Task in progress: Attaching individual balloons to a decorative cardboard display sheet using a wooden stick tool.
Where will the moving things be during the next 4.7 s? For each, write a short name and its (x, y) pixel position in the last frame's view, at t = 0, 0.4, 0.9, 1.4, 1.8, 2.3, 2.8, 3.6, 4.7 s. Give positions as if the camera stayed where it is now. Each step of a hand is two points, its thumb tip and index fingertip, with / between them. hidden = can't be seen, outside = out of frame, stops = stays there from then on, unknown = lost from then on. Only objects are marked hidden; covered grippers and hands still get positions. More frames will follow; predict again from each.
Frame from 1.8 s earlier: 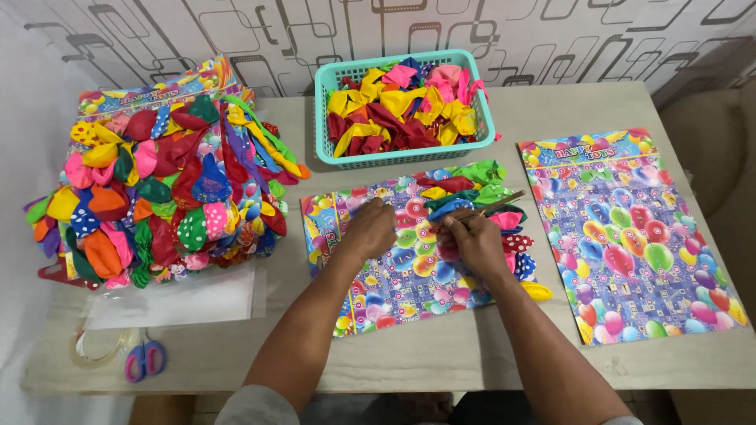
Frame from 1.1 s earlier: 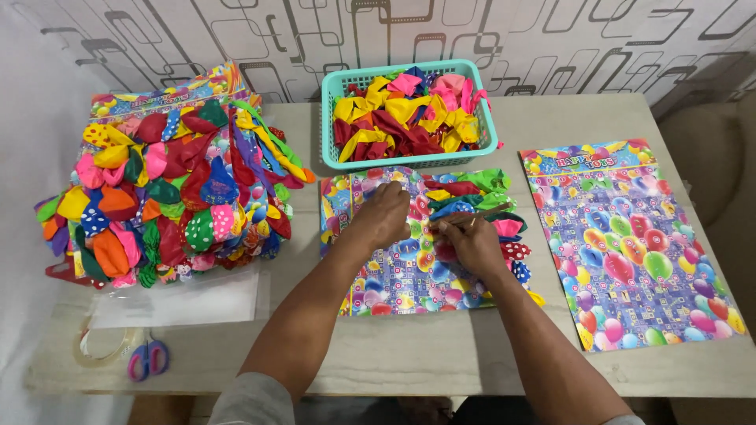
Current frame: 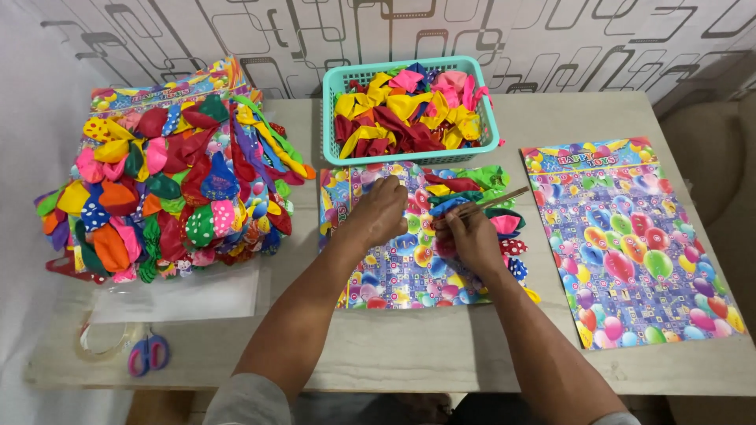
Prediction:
wooden stick: (484, 205) (479, 208) (477, 206) (498, 206) (500, 208) (504, 213) (499, 214) (508, 215) (491, 223)
left hand: (400, 221)/(399, 211) (402, 221)/(400, 211) (402, 221)/(400, 210) (394, 226)/(395, 215) (436, 230)/(435, 223) (443, 230)/(442, 226) (435, 228)/(439, 219) (437, 232)/(442, 228) (430, 225)/(438, 189)
right hand: (437, 214)/(439, 223) (434, 216)/(443, 231) (433, 218)/(444, 235) (463, 214)/(460, 221) (465, 214)/(460, 216) (466, 213)/(456, 213) (462, 218)/(454, 219) (469, 214)/(459, 217) (453, 222)/(447, 219)

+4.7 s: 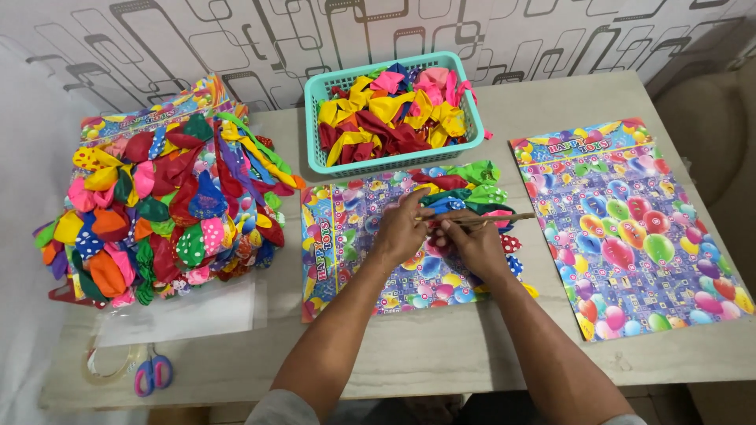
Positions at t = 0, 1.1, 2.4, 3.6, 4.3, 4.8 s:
wooden stick: (482, 218) (493, 208) (458, 208) (455, 213) (455, 213) (472, 216)
left hand: (422, 225)/(427, 188) (382, 223)/(381, 210) (393, 229)/(389, 218) (385, 229)/(380, 216) stops
right hand: (444, 221)/(438, 218) (451, 214)/(446, 218) (418, 220)/(431, 229) (408, 222)/(415, 221) (414, 218)/(416, 222) (436, 213)/(430, 216)

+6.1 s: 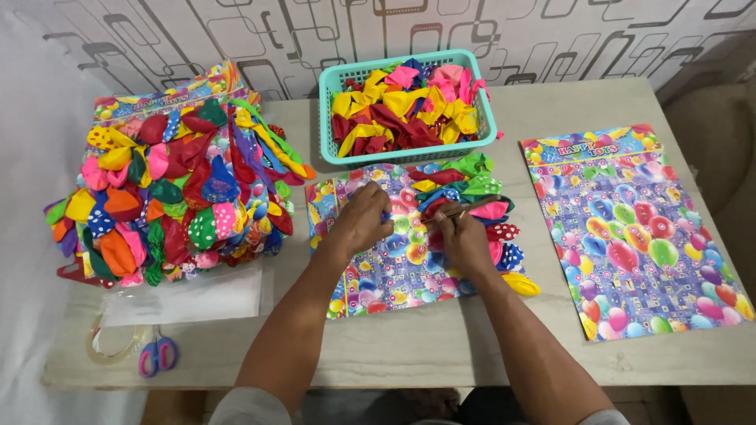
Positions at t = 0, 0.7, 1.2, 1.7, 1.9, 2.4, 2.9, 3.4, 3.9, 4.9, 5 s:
wooden stick: (465, 209) (481, 209) (478, 212) (478, 210) (486, 210) (509, 201) (488, 199) (483, 195) (487, 201) (485, 113) (455, 113)
left hand: (390, 225)/(385, 215) (388, 226)/(384, 216) (388, 226)/(385, 217) (388, 226)/(384, 217) (388, 225)/(384, 216) (429, 235)/(419, 201) (440, 242)/(425, 203) (433, 237)/(423, 200) (431, 237)/(419, 205) (417, 227)/(414, 207) (416, 225)/(413, 208)
right hand: (436, 213)/(435, 215) (450, 210)/(444, 214) (447, 211)/(439, 208) (447, 211)/(443, 211) (454, 208)/(447, 214) (482, 194)/(473, 200) (453, 205)/(448, 214) (452, 211)/(446, 226) (460, 220)/(452, 234) (482, 137)/(473, 134) (465, 135)/(465, 136)

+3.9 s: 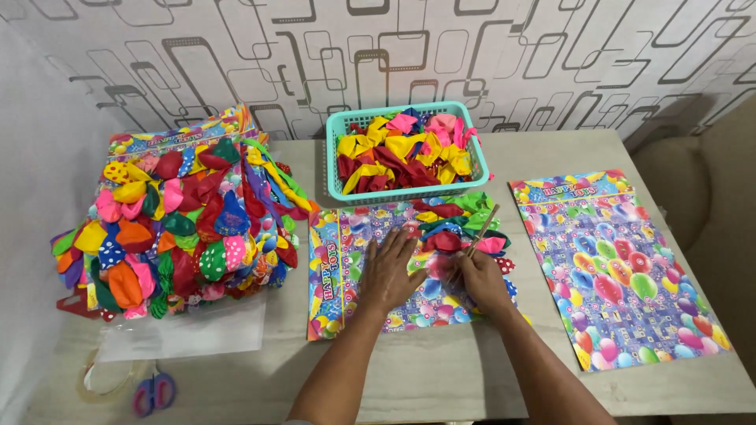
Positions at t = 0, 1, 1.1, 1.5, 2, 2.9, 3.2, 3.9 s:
wooden stick: (480, 236) (475, 157) (448, 156) (458, 146) (483, 195) (487, 227) (490, 221) (489, 220)
yellow balloon: (461, 163) (461, 163) (461, 163) (450, 158) (438, 227) (450, 266) stops
left hand: (428, 270)/(416, 239) (414, 261)/(411, 242) (413, 259)/(410, 243) (414, 258)/(410, 241) (422, 264)/(408, 226) (415, 261)/(417, 257) (413, 250)/(413, 248) (418, 252)/(417, 247)
right hand: (455, 254)/(448, 268) (473, 178)/(465, 175) (457, 176)/(457, 177) (459, 169)/(456, 171) (476, 223)/(455, 218) (481, 249)/(471, 257) (483, 242)/(473, 250) (465, 233)/(460, 255)

